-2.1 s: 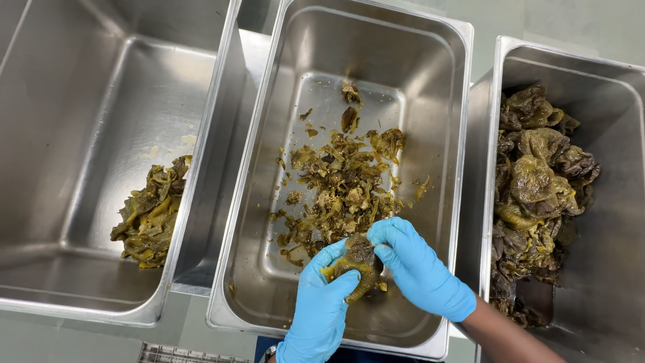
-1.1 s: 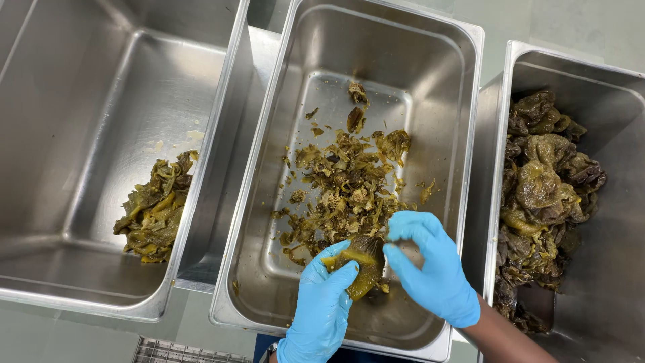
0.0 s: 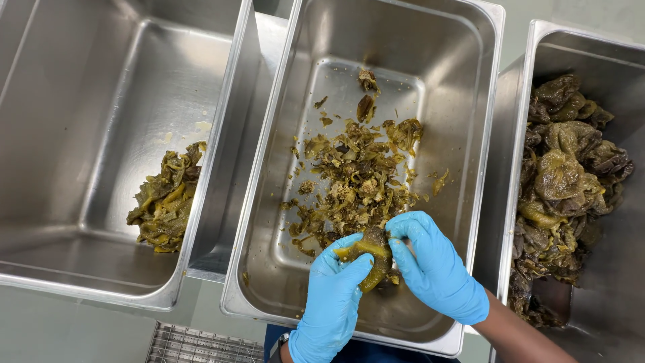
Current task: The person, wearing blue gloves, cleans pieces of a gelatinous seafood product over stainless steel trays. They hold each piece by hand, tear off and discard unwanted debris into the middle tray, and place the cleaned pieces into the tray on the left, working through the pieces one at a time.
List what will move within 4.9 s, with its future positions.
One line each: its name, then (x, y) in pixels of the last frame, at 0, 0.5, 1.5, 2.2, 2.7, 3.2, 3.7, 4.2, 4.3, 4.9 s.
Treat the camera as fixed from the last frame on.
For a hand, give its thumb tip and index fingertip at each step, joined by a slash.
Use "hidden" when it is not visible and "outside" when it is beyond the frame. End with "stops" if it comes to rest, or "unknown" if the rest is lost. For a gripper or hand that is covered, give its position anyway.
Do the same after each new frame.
olive-green gelatinous piece: (371, 258) (372, 259) (377, 265) (383, 264) (387, 265) (379, 264) (382, 259) (370, 259) (369, 260) (383, 258)
left hand: (366, 259)/(361, 237) (368, 260)/(364, 238) (370, 263)/(371, 242) (379, 269)/(380, 246) (395, 272)/(394, 253) (377, 258)/(379, 242) (381, 260)/(380, 248) (386, 265)/(390, 250) (385, 264)/(391, 249) (381, 266)/(382, 251)
right hand: (395, 245)/(391, 229) (391, 251)/(394, 240) (398, 248)/(397, 237) (406, 232)/(407, 225) (410, 233)/(411, 222) (401, 256)/(396, 228) (400, 241)/(399, 228) (383, 257)/(387, 243) (384, 253)/(385, 240) (400, 233)/(395, 225)

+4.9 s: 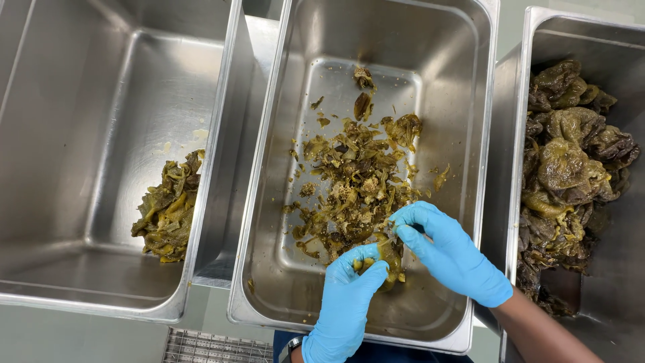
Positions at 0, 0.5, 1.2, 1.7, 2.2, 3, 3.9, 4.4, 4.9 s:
left hand: (383, 266)/(383, 251) (396, 270)/(399, 256) (384, 263)/(386, 246) (380, 267)/(384, 250) (373, 255)/(374, 240) (360, 251)/(371, 232) (363, 252)/(365, 236) (386, 267)/(385, 247) (401, 275)/(404, 268)
right hand: (401, 232)/(396, 224) (394, 246)/(394, 241) (399, 254)/(389, 241) (401, 236)/(393, 226) (391, 253)/(385, 233) (400, 240)/(386, 226) (409, 225)/(402, 206) (394, 252)/(391, 242) (388, 235)/(390, 224)

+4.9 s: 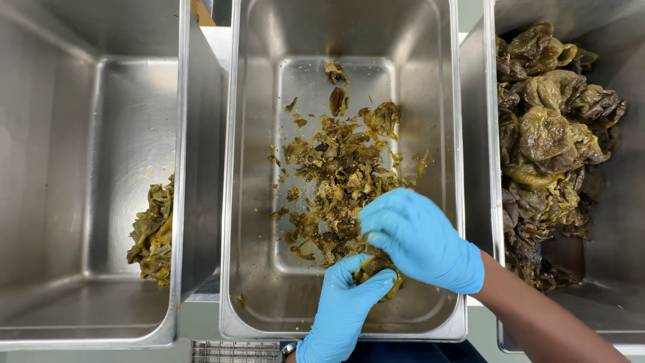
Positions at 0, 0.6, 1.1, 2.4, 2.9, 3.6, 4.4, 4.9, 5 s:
olive-green gelatinous piece: (378, 270) (357, 260) (351, 261) (368, 257) (351, 250) (366, 255) (373, 261) (376, 263) (378, 263)
left hand: (390, 274)/(394, 267) (343, 262)/(346, 240) (348, 267)/(339, 233) (350, 259)/(351, 230) (335, 255)/(326, 227) (374, 262)/(361, 239) (369, 267)/(363, 248) (378, 271)/(370, 251) (373, 267)/(366, 251)
right hand: (370, 237)/(370, 226) (396, 227)/(380, 197) (372, 254)/(372, 238) (414, 186)/(416, 174) (421, 207)/(411, 209) (388, 249)/(381, 253) (388, 250)/(383, 250) (389, 258)/(385, 263) (392, 258)/(386, 260)

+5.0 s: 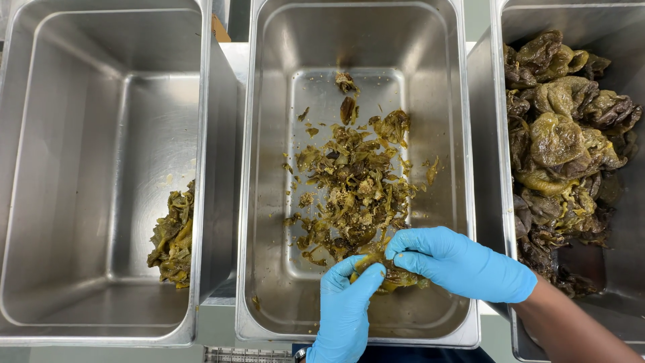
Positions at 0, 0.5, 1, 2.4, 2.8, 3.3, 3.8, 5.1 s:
olive-green gelatinous piece: (383, 268) (379, 267) (379, 269) (344, 271) (349, 264) (360, 261) (386, 235) (393, 245)
dark scrap of skin: hidden hidden hidden (392, 179) (367, 234) (322, 190) (161, 216) (177, 237)
left hand: (378, 272)/(371, 256) (356, 263)/(356, 248) (372, 269)/(365, 256) (324, 267)/(336, 253) (339, 269)/(346, 245) (344, 273)/(347, 248) (359, 224)/(379, 235) (364, 232)/(386, 229)
right hand: (396, 263)/(390, 265) (400, 265)/(397, 270) (397, 268)/(389, 259) (365, 196)/(358, 171) (349, 256)/(335, 234) (306, 203)/(289, 189) (81, 276)/(79, 271) (77, 308)/(91, 285)

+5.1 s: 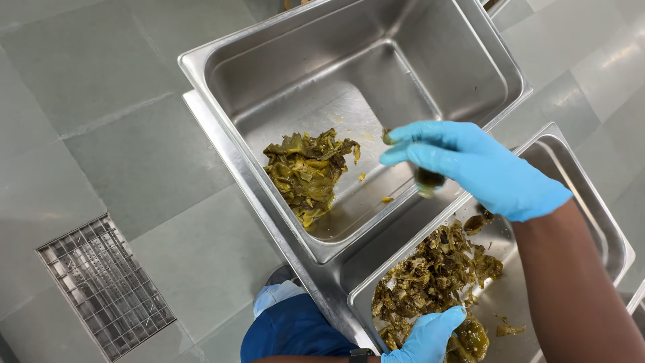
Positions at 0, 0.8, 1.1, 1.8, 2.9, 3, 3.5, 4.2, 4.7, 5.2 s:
olive-green gelatinous piece: (469, 341) (464, 334) (460, 337) (452, 332) (462, 338) (463, 335) (472, 339) (475, 339) (460, 337) (460, 343)
dark scrap of skin: (427, 178) (497, 207) (529, 232) (535, 260) (476, 208) stops
left hand: (458, 310)/(466, 324) (455, 307)/(462, 308) (452, 309)/(463, 312) (442, 298)/(453, 302) (445, 314)/(448, 315) (449, 312)/(453, 313) (452, 321)/(454, 315) (463, 321)/(470, 315) (451, 310)/(459, 311) (467, 336)/(457, 315)
right hand: (409, 154)/(389, 139) (525, 195)/(495, 162) (552, 248)/(540, 202) (552, 263)/(545, 246) (502, 362)/(489, 326) outside/(480, 337) (488, 355)/(498, 328) outside outside/(454, 338) outside/(460, 340)

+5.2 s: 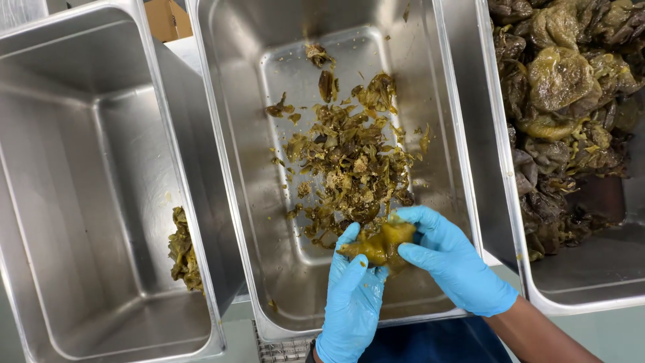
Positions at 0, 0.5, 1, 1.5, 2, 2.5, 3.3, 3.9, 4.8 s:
olive-green gelatinous piece: (380, 243) (384, 249) (369, 255) (373, 254) (373, 247) (371, 248) (363, 243) (355, 242) (351, 248)
left hand: (358, 257)/(356, 226) (335, 258)/(356, 231) (339, 266)/(365, 238) (372, 279)/(369, 235) (382, 264)/(374, 237) (378, 262)/(371, 235) (315, 274)/(359, 235) (316, 284)/(363, 239) (300, 283)/(338, 236)
right hand: (403, 250)/(394, 220) (398, 250)/(375, 220) (388, 233)/(368, 207) (398, 261)/(393, 236) (400, 249)/(394, 234) (402, 251)/(393, 227) (398, 286)/(371, 276) (382, 281)/(355, 269) (424, 290)/(405, 291)

